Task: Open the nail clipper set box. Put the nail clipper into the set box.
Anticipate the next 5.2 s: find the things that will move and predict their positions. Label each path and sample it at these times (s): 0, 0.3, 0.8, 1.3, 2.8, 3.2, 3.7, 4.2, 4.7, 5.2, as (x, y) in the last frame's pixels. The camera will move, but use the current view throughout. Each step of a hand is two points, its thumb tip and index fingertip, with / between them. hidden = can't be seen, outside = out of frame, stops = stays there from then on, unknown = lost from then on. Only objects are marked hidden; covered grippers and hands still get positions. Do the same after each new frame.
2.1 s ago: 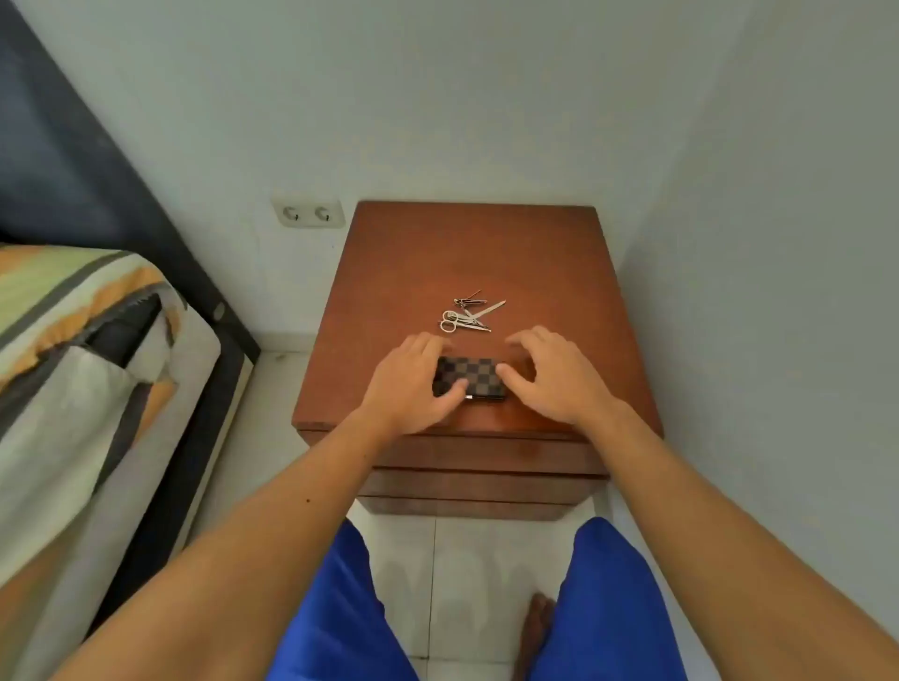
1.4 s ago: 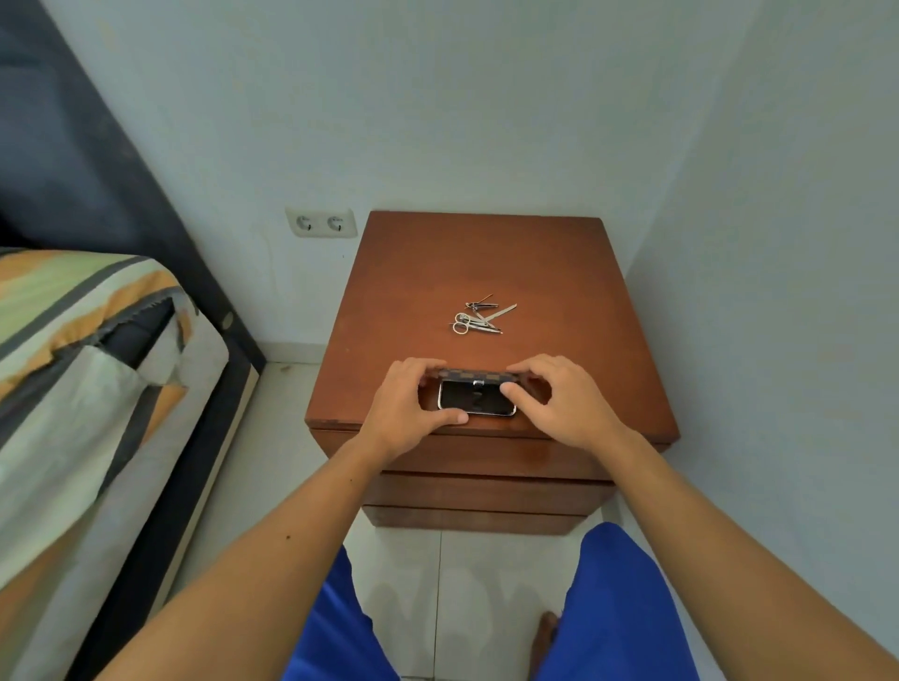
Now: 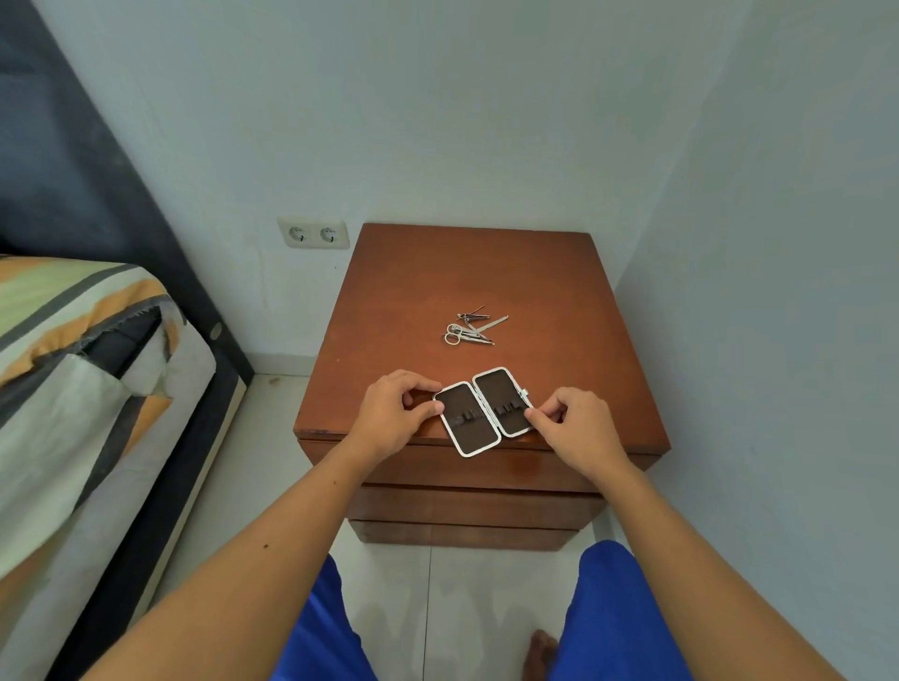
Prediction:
steel nail clipper: (473, 336) (473, 336) (473, 336) (473, 336) (469, 325) (479, 323) (488, 356) (497, 399) (502, 411) (501, 418)
right hand: (528, 412)/(542, 426) (529, 428)/(544, 445) (528, 430)/(544, 442) (533, 412)/(543, 419) (473, 318)/(475, 321) (484, 323)/(478, 320) (489, 356)/(485, 343) (497, 397)/(493, 385) (503, 428)/(500, 393) (503, 432)/(496, 401)

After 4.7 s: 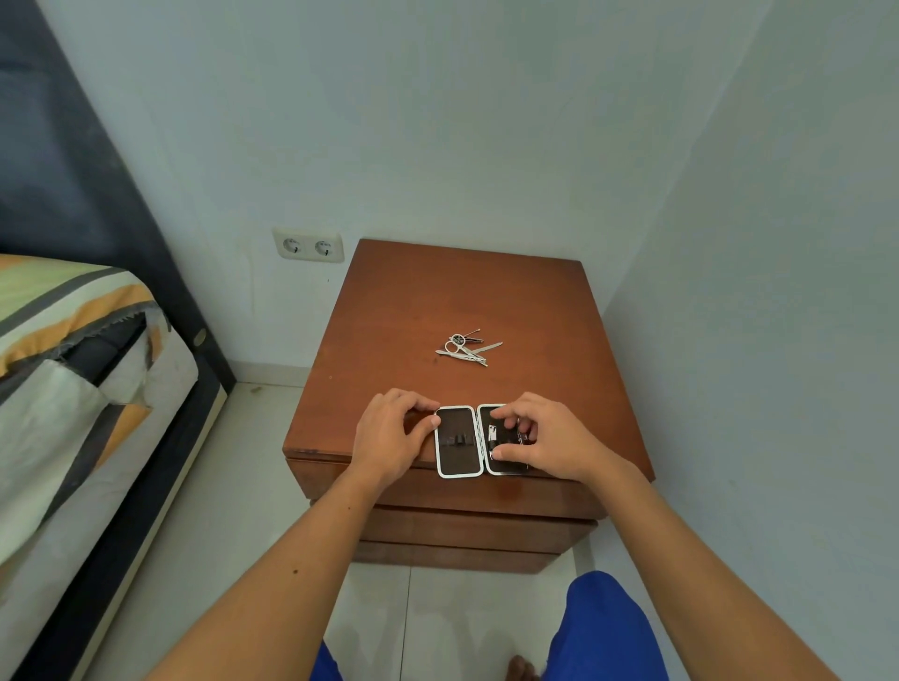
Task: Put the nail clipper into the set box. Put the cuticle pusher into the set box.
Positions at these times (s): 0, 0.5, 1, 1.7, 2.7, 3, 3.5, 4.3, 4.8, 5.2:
slanted steel cuticle clipper: (468, 338) (468, 338) (468, 338) (499, 340) (504, 415) (504, 419) (511, 438) (512, 447) stops
right hand: (494, 454)/(492, 419) (494, 458)/(487, 426) (480, 339)/(476, 338) (508, 343)/(497, 333) (505, 418)/(506, 405) (497, 413)/(490, 402) (509, 427)/(504, 418) (507, 464)/(501, 426) (477, 349)/(475, 348) (446, 347)/(453, 337)

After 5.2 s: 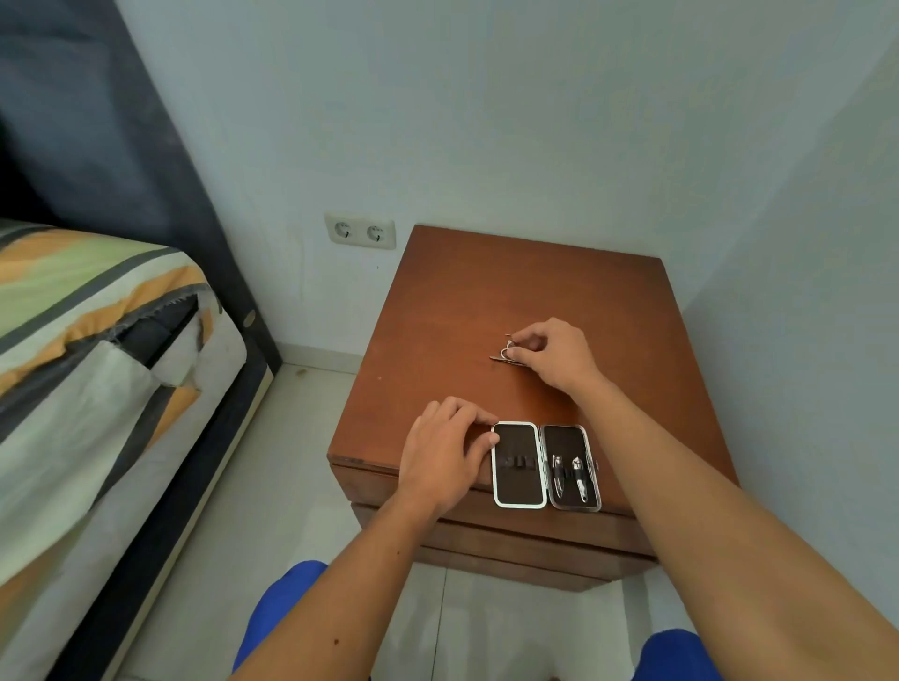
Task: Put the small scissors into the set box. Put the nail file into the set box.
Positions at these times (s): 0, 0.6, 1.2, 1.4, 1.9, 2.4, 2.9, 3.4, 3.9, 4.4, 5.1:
small steel scissors: (514, 352) (555, 348) (567, 428) (572, 426) (565, 457) stops
slim pointed steel nail file: (511, 361) (511, 361) (511, 361) (511, 361) (511, 361) (511, 361) (511, 361) (513, 361) (527, 385) (520, 417) (519, 452)
right hand: (506, 352)/(513, 341) (555, 338)/(554, 320) (562, 416)/(563, 408) (566, 414)/(567, 408) (562, 439)/(559, 431) (563, 493)/(562, 430) (551, 397)/(548, 393) (525, 368)/(524, 375) (524, 391)/(528, 355) (515, 422)/(523, 389) (517, 478)/(512, 420)

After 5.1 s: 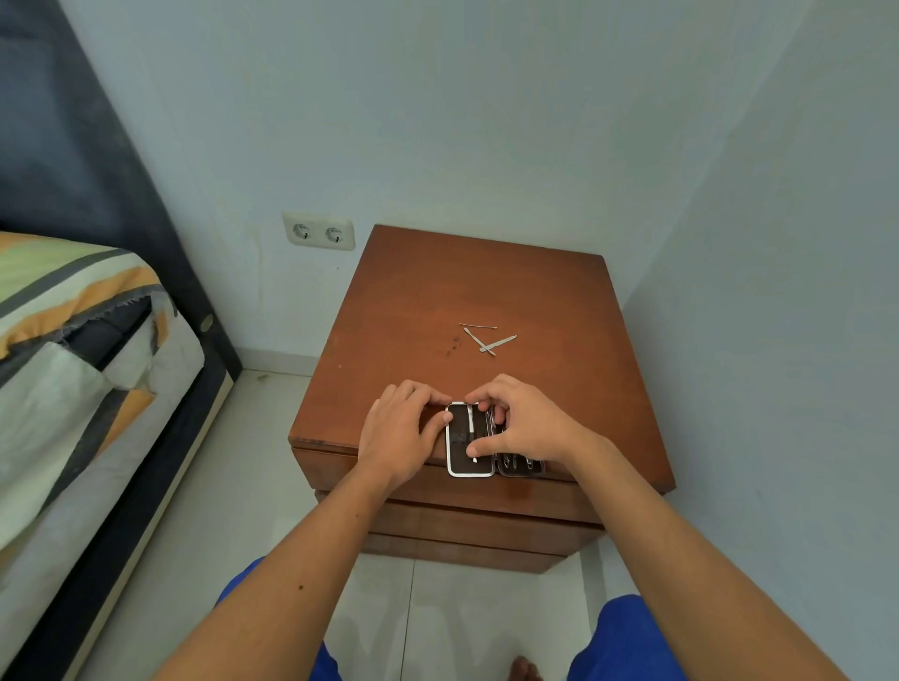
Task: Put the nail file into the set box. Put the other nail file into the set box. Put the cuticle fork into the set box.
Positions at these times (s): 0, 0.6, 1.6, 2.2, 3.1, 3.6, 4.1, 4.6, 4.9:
short steel cuticle tool: (479, 341) (479, 341) (513, 346) (490, 379) (458, 421) (456, 441) stops
flat steel tweezers: (499, 343) (499, 343) (499, 343) (499, 343) (499, 343) (499, 343) (499, 343) (492, 346) (496, 361)
left hand: (446, 411)/(446, 402) (446, 409)/(446, 402) (447, 410)/(450, 398) (465, 480)/(452, 395) stops
right hand: (470, 453)/(465, 401) (491, 363)/(489, 359) (514, 363)/(504, 354) (485, 388)/(489, 354) (455, 424)/(454, 395) (454, 455)/(451, 418) (487, 352)/(481, 351) (485, 351)/(486, 353) (488, 345)/(487, 336)

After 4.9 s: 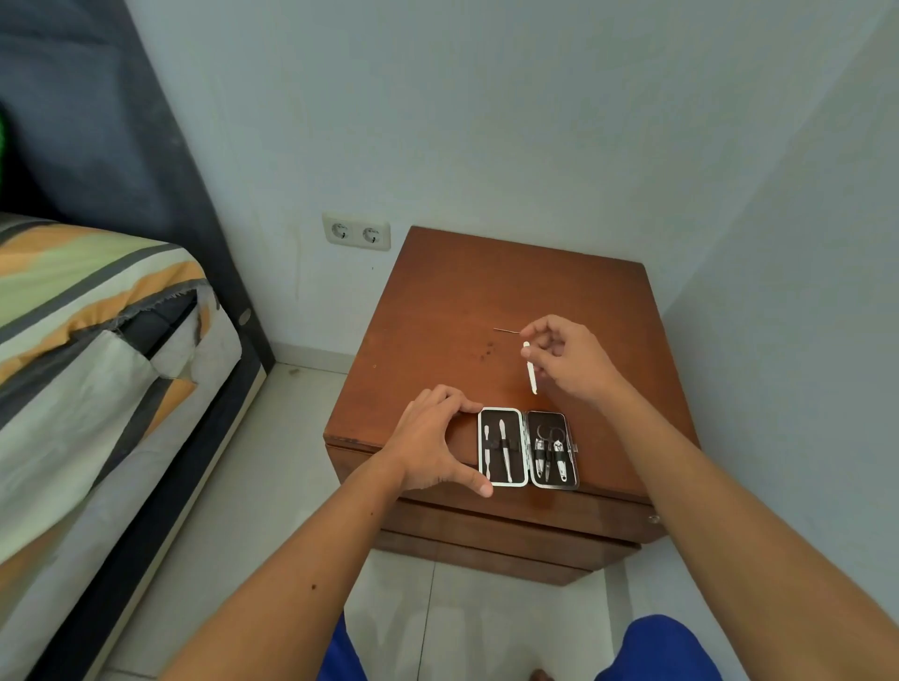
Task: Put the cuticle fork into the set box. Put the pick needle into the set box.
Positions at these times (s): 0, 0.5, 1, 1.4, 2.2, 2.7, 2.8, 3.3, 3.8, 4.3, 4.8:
flat steel tweezers: (531, 368) (519, 418) (518, 419) (519, 438) (519, 459) stops
thin steel pick needle: (511, 331) (511, 331) (511, 331) (511, 331) (511, 331) (511, 331) (511, 331) (512, 331) (528, 326) (551, 352) (524, 387)
right hand: (524, 352)/(524, 343) (513, 400)/(518, 391) (510, 403)/(515, 394) (509, 452)/(505, 409) (511, 473)/(510, 433) (513, 434)/(512, 408) (517, 390)/(517, 378) (526, 331)/(526, 334) (538, 339)/(539, 340) (543, 372)/(534, 358) (516, 394)/(518, 365)

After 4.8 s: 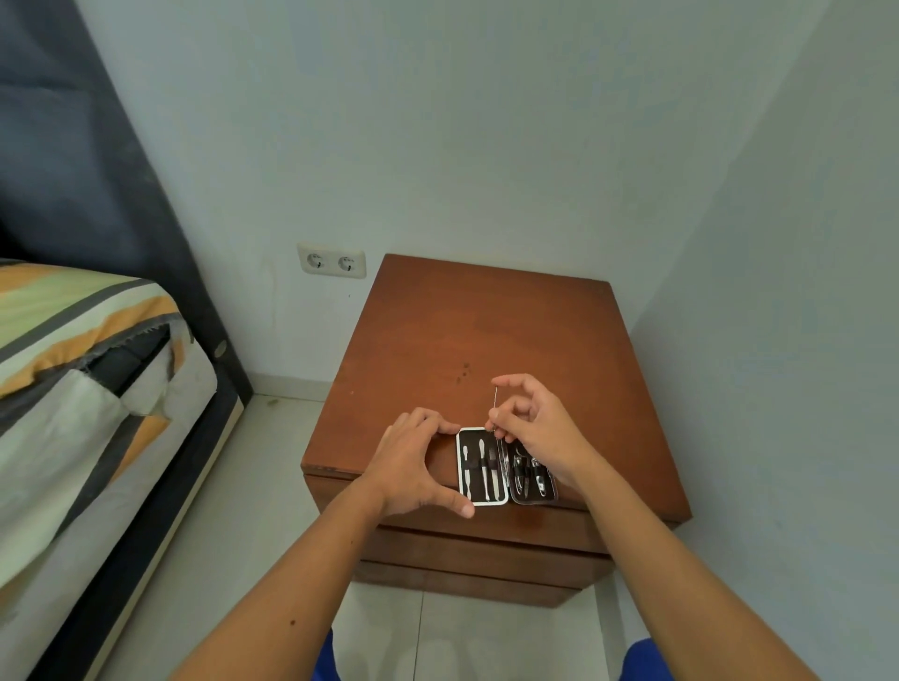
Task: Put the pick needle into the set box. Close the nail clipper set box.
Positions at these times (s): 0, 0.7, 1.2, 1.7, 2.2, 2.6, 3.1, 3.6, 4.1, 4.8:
checkered manicure case: (506, 466) (506, 466) (506, 466) (506, 466) (506, 466) (506, 466) (505, 467) (506, 463) (495, 462) (494, 431)
thin steel pick needle: (494, 406) (472, 437) (469, 438) (466, 457) (462, 474) (487, 475) stops
left hand: (478, 515)/(463, 427) (477, 514)/(461, 426) (479, 513)/(461, 426) (478, 514)/(460, 427) (478, 514)/(462, 426) (477, 513)/(461, 425) (476, 511)/(461, 425) (458, 445)/(462, 427) (451, 434)/(457, 417) (444, 413)/(458, 390)
right hand: (491, 413)/(492, 384) (470, 437)/(474, 419) (473, 439)/(472, 420) (468, 466)/(463, 420) (469, 494)/(467, 446) (491, 459)/(485, 424) (536, 508)/(528, 424) (528, 511)/(538, 466) (495, 513)/(530, 493) (536, 414)/(529, 402)

